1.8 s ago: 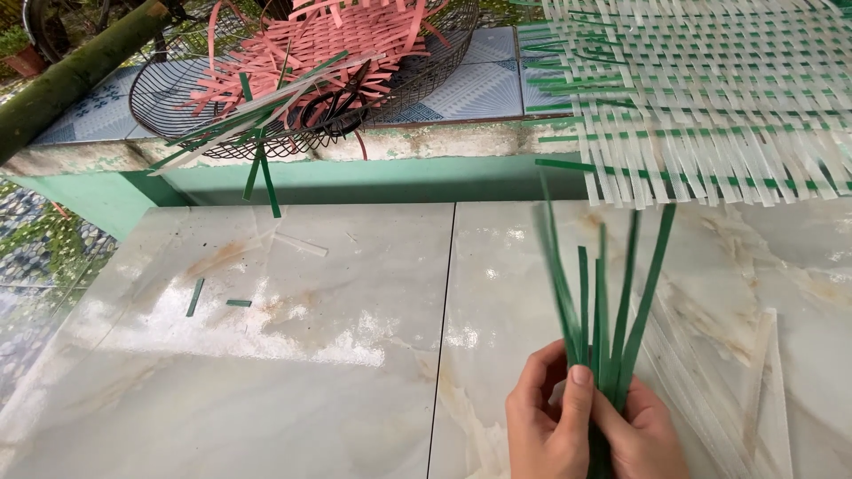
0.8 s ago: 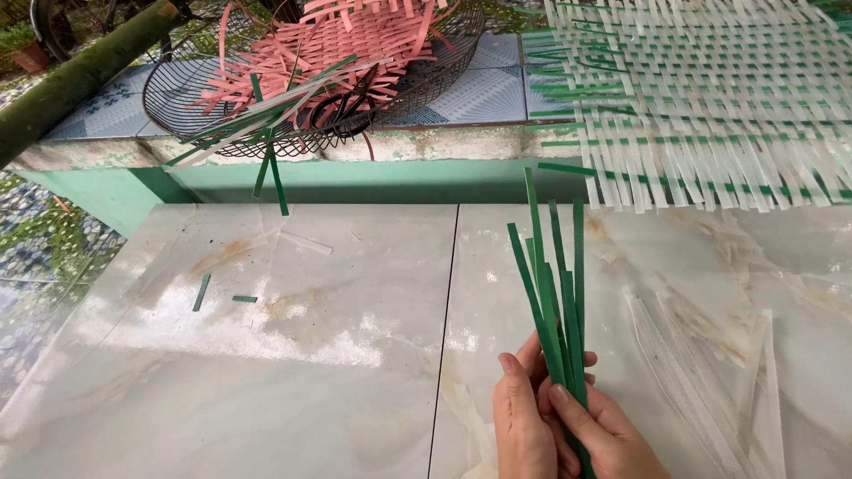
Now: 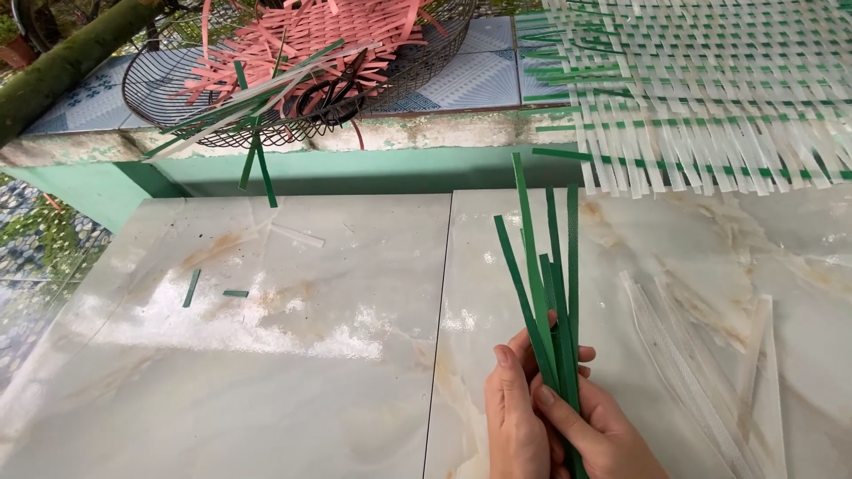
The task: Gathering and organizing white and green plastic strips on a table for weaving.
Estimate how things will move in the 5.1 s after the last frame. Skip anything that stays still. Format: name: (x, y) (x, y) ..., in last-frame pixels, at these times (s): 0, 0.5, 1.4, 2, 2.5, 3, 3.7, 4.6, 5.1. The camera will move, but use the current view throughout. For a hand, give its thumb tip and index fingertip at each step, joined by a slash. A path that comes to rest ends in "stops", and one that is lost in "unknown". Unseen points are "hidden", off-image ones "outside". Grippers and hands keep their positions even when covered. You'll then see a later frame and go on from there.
left hand: (496, 346)/(559, 319) (493, 349)/(560, 319) (500, 350)/(560, 323) (502, 346)/(561, 321) (504, 343)/(560, 321) (506, 343)/(562, 318) (509, 342)/(563, 319) (514, 341)/(557, 325) (528, 343)/(577, 359)
right hand: (544, 385)/(522, 391) (541, 390)/(526, 403) (541, 393)/(520, 393) (542, 388)/(518, 383) (541, 386)/(520, 376) (544, 386)/(520, 379) (544, 385)/(521, 374) (540, 379)/(515, 375) (532, 378)/(505, 375)

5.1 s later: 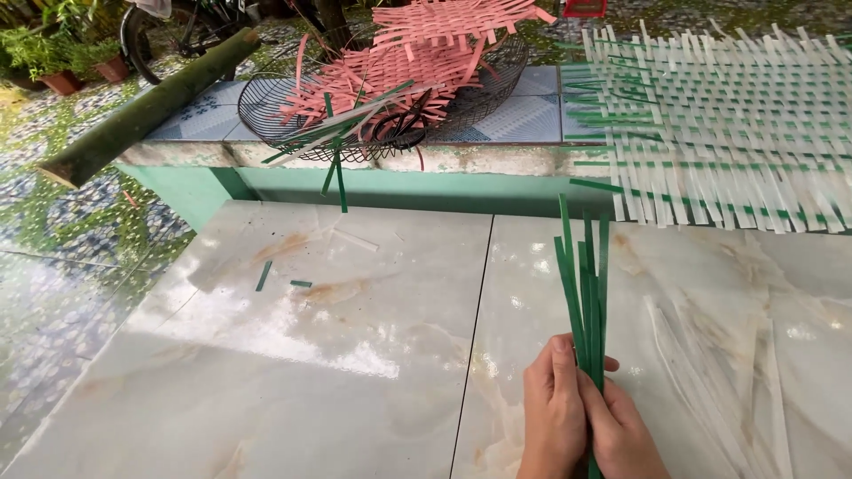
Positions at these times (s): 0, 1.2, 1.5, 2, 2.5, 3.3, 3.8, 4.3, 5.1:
bundle of green plastic strips: (590, 359) (591, 351) (592, 349) (592, 351) (590, 344) (590, 345) (590, 343) (591, 349) (618, 352)
left hand: (560, 335)/(602, 356) (560, 330)/(605, 363) (560, 330)/(606, 361) (560, 328)/(605, 358) (561, 330)/(600, 363) (563, 327)/(605, 366) (563, 326)/(601, 362) (564, 331)/(602, 363) (543, 335)/(587, 334)
right hand: (560, 373)/(536, 370) (559, 378)/(541, 375) (559, 379)/(543, 377) (563, 392)/(550, 389) (574, 340)/(566, 348) (598, 338)/(575, 314) (574, 340)/(564, 333) (612, 368)/(605, 328) (600, 357)/(581, 349)

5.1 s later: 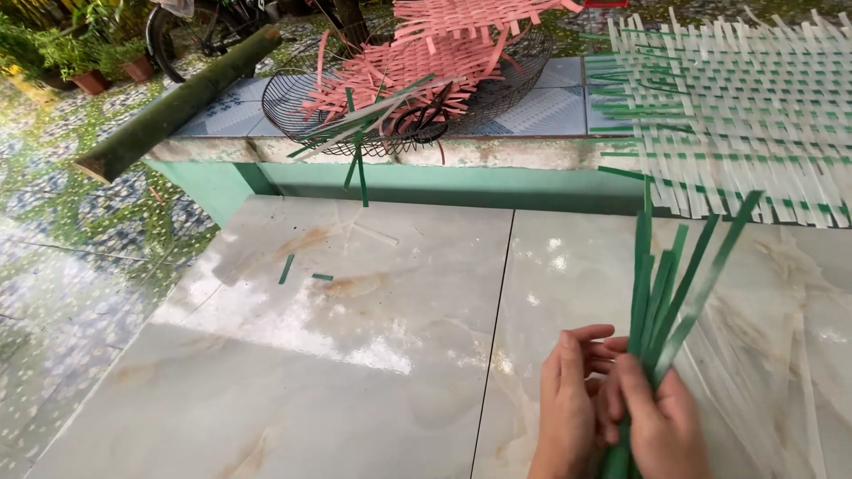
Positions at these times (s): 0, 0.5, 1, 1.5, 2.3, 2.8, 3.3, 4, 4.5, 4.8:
bundle of green plastic strips: (647, 353) (708, 327) (762, 431) (743, 350) (650, 336) (660, 354) (672, 357) (641, 363) (611, 376) (602, 385)
left hand: (568, 333)/(614, 333) (573, 337)/(644, 346) (619, 346)/(705, 367) (643, 360)/(658, 399) (646, 334)/(662, 359) (635, 339)/(652, 335) (643, 342)/(658, 349) (614, 341)/(618, 348) (566, 321)/(572, 339) (562, 309)/(560, 343)
right hand: (628, 357)/(607, 349) (687, 337)/(709, 403) (848, 444)/(841, 438) (759, 351)/(689, 362) (668, 365)/(656, 376) (682, 372)/(668, 378) (683, 368)/(658, 361) (653, 373)/(644, 385) (638, 394)/(621, 416) (664, 363)/(659, 394)

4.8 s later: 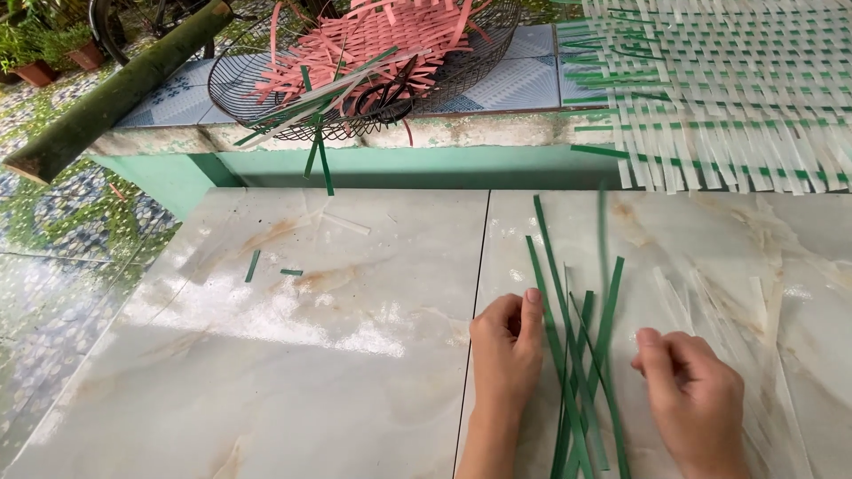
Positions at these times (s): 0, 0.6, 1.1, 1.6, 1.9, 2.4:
bundle of green plastic strips: (579, 366) (570, 361) (578, 425) outside outside (570, 440)
left hand: (535, 293)/(536, 327) (543, 317)/(547, 285) (566, 427)/(553, 373) outside outside outside
right hand: (640, 340)/(637, 371) (599, 361)/(602, 304) (606, 393)/(594, 355) (618, 451)/(615, 401) outside outside

